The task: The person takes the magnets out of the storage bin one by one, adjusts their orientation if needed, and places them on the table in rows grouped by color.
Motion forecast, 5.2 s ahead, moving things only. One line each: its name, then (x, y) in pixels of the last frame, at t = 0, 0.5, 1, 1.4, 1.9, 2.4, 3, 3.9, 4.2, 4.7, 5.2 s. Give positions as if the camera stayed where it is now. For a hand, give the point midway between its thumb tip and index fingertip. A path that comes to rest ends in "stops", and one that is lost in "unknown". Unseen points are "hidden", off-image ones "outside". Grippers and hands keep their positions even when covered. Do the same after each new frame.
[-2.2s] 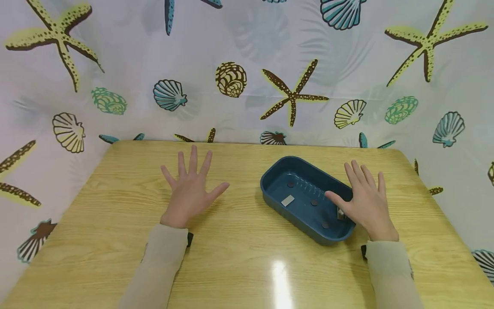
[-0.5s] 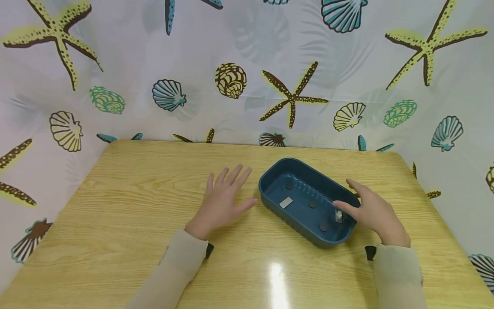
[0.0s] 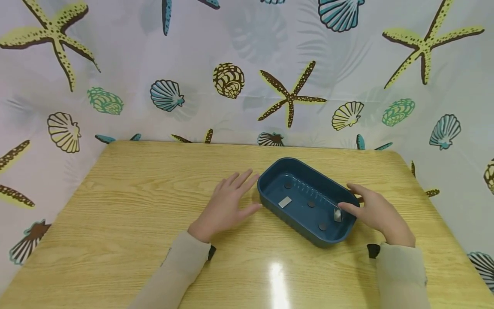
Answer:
round black magnet: (287, 185) (287, 185) (287, 185) (287, 185) (285, 186) (281, 188) (279, 193) (279, 194) (278, 194) (278, 195) (276, 199)
left hand: (246, 187) (249, 191) (249, 196) (248, 197) (247, 198) (246, 202) (247, 208) (249, 193) (249, 194) (249, 196) (250, 199)
right hand: (319, 190) (322, 194) (327, 197) (327, 198) (326, 195) (325, 193) (325, 192) (324, 190) (324, 190) (323, 189) (321, 186)

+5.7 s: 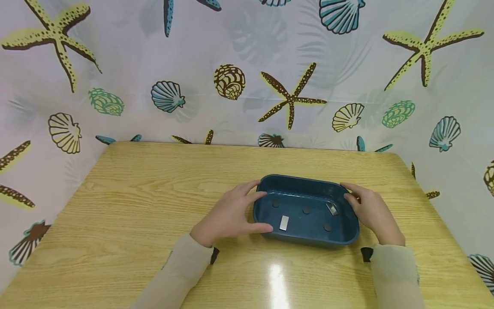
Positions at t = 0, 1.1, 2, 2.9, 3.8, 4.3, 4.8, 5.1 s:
left hand: (254, 205) (249, 199) (250, 203) (259, 192) (266, 197) (264, 198) stops

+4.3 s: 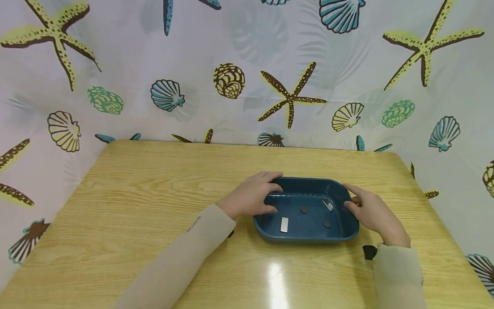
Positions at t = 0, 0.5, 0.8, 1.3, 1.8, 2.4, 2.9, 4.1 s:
round black magnet: hidden hidden hidden hidden hidden hidden (282, 195) (254, 182)
left hand: (263, 197) (261, 198) (261, 199) (261, 201) (261, 202) (265, 200) (266, 193) (241, 181)

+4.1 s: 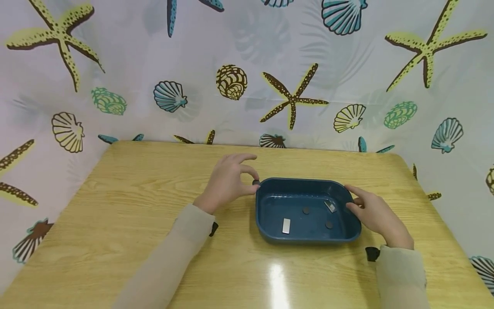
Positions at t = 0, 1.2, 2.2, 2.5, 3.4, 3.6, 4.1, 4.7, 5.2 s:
round black magnet: (256, 183) (238, 194) (239, 200) stops
left hand: (243, 182) (229, 192) (232, 189) (238, 184) (261, 182) (267, 184) (278, 187) (284, 191) (285, 189)

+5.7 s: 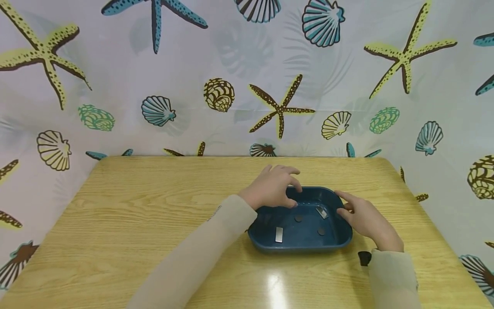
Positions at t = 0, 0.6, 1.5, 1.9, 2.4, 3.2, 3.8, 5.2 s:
round black magnet: (298, 219) (298, 219) hidden hidden hidden (303, 216) (305, 203) (257, 190)
left hand: (281, 195) (289, 197) (286, 211) (284, 213) (282, 216) (287, 210) (287, 199) (243, 189)

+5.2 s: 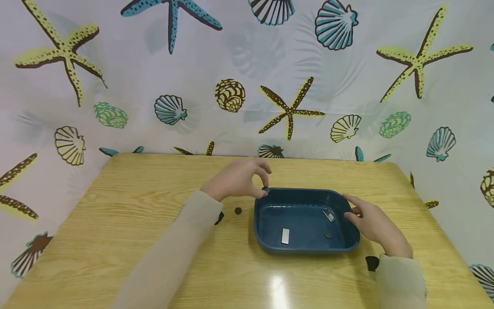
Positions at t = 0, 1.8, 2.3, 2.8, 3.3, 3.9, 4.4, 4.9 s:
round black magnet: (266, 191) (222, 207) stops
left hand: (251, 189) (212, 204) (212, 206) (212, 206) (225, 194) (255, 186) (278, 189) (291, 190)

